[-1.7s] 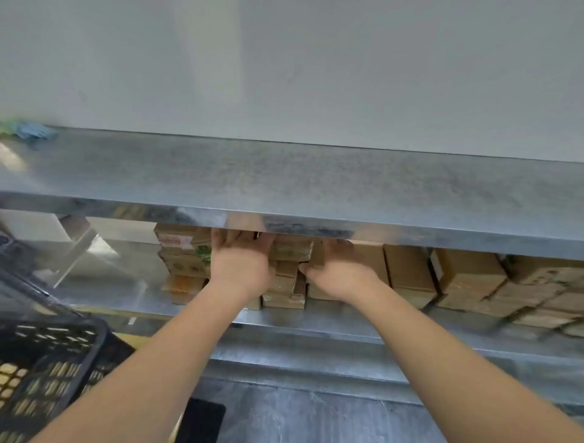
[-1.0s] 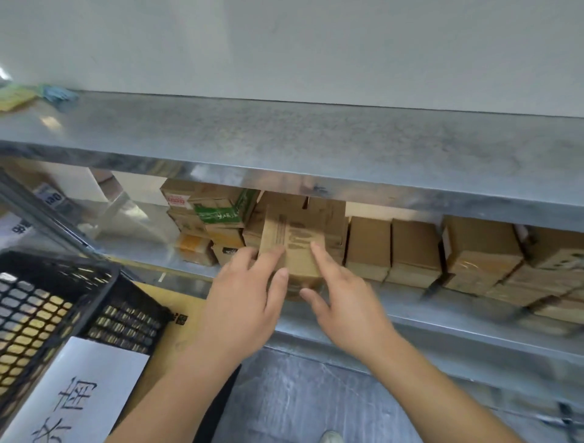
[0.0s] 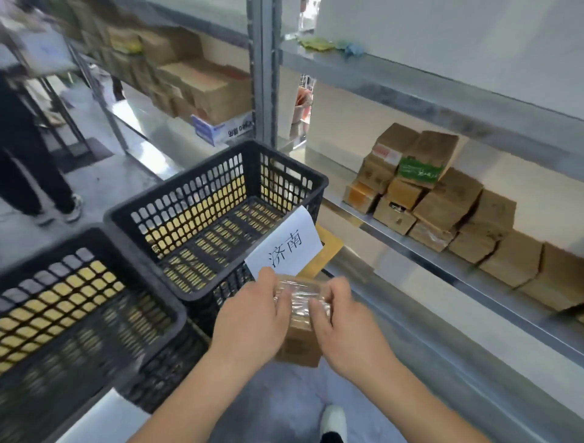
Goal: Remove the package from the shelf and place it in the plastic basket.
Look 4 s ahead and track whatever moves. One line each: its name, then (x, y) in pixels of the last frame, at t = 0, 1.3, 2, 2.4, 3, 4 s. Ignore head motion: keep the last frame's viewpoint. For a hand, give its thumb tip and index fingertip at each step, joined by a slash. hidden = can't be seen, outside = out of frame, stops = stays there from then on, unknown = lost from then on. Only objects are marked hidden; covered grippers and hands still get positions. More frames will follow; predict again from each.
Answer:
small taped cardboard box with blue note: (299, 318) (261, 221) (193, 248) (178, 271) (175, 265) hidden
left hand: (290, 287)/(278, 290) (270, 212)/(240, 189) (178, 257)/(148, 249) (180, 262)/(145, 253) (184, 252)/(155, 244) (410, 200)/(404, 178)
right hand: (313, 299)/(325, 300) (290, 205)/(286, 194) (198, 226)/(196, 221) (188, 252)/(186, 246) (181, 232)/(177, 219) (440, 213)/(455, 196)

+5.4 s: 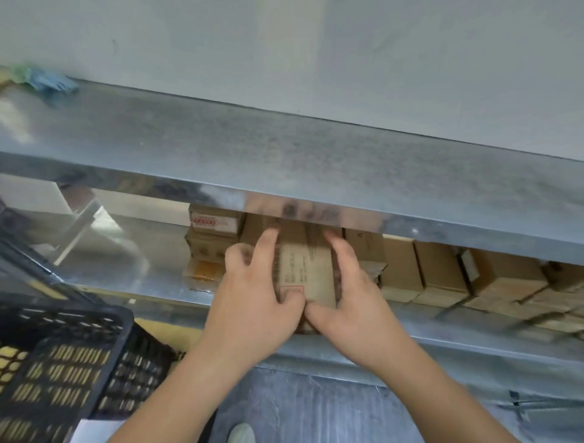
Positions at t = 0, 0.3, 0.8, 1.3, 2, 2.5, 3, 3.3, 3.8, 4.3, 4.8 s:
green-printed cardboard box with yellow note: (306, 274) (350, 396) outside outside outside outside outside outside outside outside outside
left hand: (295, 287)/(275, 226) (329, 368)/(294, 309) outside outside unknown
right hand: (300, 303)/(324, 232) (348, 406)/(357, 302) outside outside outside outside outside outside outside outside outside

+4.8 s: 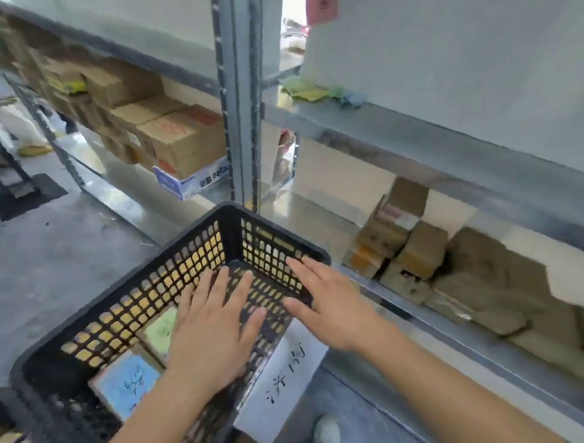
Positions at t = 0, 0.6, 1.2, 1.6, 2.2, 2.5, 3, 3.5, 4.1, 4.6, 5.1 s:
larger cardboard box with yellow note: (474, 269) (474, 269) (476, 274) (476, 282) (530, 391) outside outside outside (232, 438) (239, 322) (216, 294)
left hand: (262, 304)/(249, 266) (508, 335)/(487, 289) (494, 277)/(480, 258) (482, 267)/(469, 271) (545, 356)/(526, 302) (580, 422)/(557, 409) outside/(484, 427) outside outside (258, 365)/(225, 324) (194, 335)/(162, 310)
right hand: (285, 295)/(290, 254) (539, 348)/(550, 314) (509, 275)/(519, 261) (501, 274)/(496, 272) (547, 357)/(576, 321) (575, 419)/(570, 408) outside/(510, 426) outside outside/(260, 426) (265, 341)/(256, 310) (235, 300)/(227, 283)

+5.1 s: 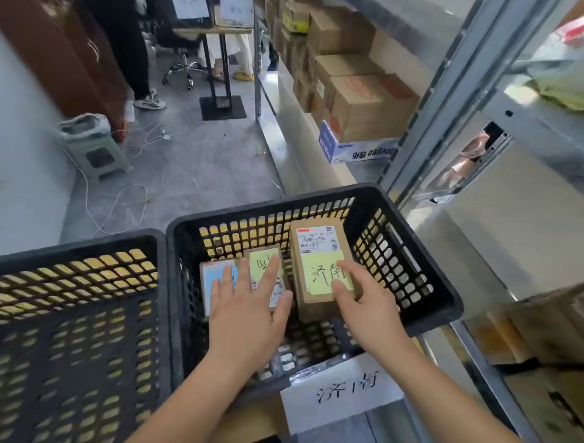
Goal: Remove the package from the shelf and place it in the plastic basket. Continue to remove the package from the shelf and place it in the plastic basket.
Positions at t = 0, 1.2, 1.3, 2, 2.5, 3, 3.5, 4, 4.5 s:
larger cardboard box with yellow note: (322, 265) (307, 270) (306, 271) (302, 271) (305, 265) (307, 268) stops
left hand: (287, 289)/(274, 249) (301, 304)/(290, 261) (297, 305)/(289, 259) (294, 299)/(280, 260) (301, 281)/(283, 247) (374, 274)/(375, 235) outside outside outside
right hand: (336, 282)/(336, 261) (313, 295)/(317, 269) (312, 297)/(313, 260) (313, 294)/(306, 250) (314, 269)/(315, 233) (389, 286)/(414, 251) outside outside outside

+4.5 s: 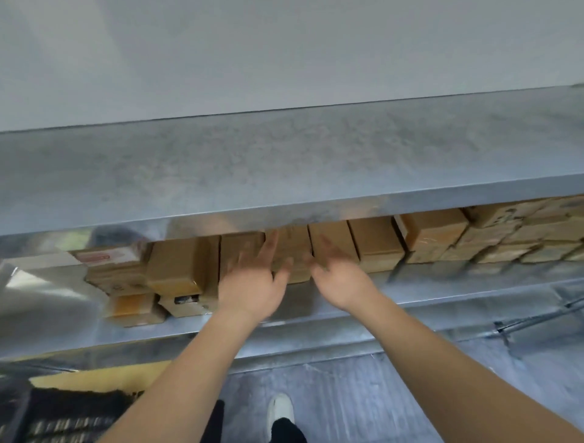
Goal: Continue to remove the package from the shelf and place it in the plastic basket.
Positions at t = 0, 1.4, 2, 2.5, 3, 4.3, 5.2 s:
narrow cardboard box with yellow note: (292, 247) (224, 400) outside outside outside outside outside
left hand: (288, 258)/(275, 232) outside/(248, 434) unknown
right hand: (302, 251)/(313, 239) (279, 430)/(250, 398) outside unknown

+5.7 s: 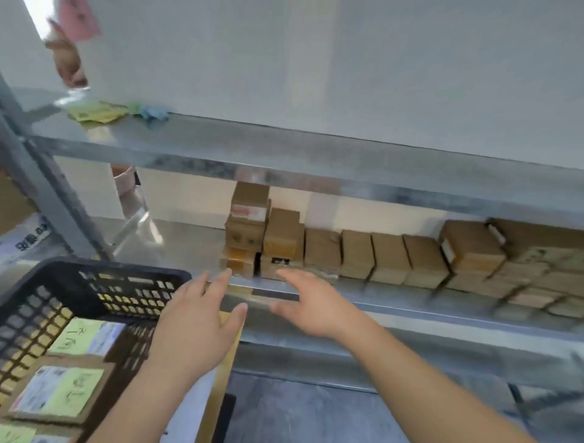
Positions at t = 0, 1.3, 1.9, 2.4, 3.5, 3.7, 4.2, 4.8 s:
cardboard box with red-white label and blue note: (249, 201) (257, 219) (243, 226) (235, 294) hidden hidden outside outside
left hand: (244, 303)/(226, 267) (247, 206)/(246, 214) (254, 233)/(243, 219) (276, 299)/(244, 290) unknown
right hand: (269, 301)/(276, 265) (260, 205)/(263, 219) (266, 221)/(257, 218) (270, 305)/(262, 293) unknown

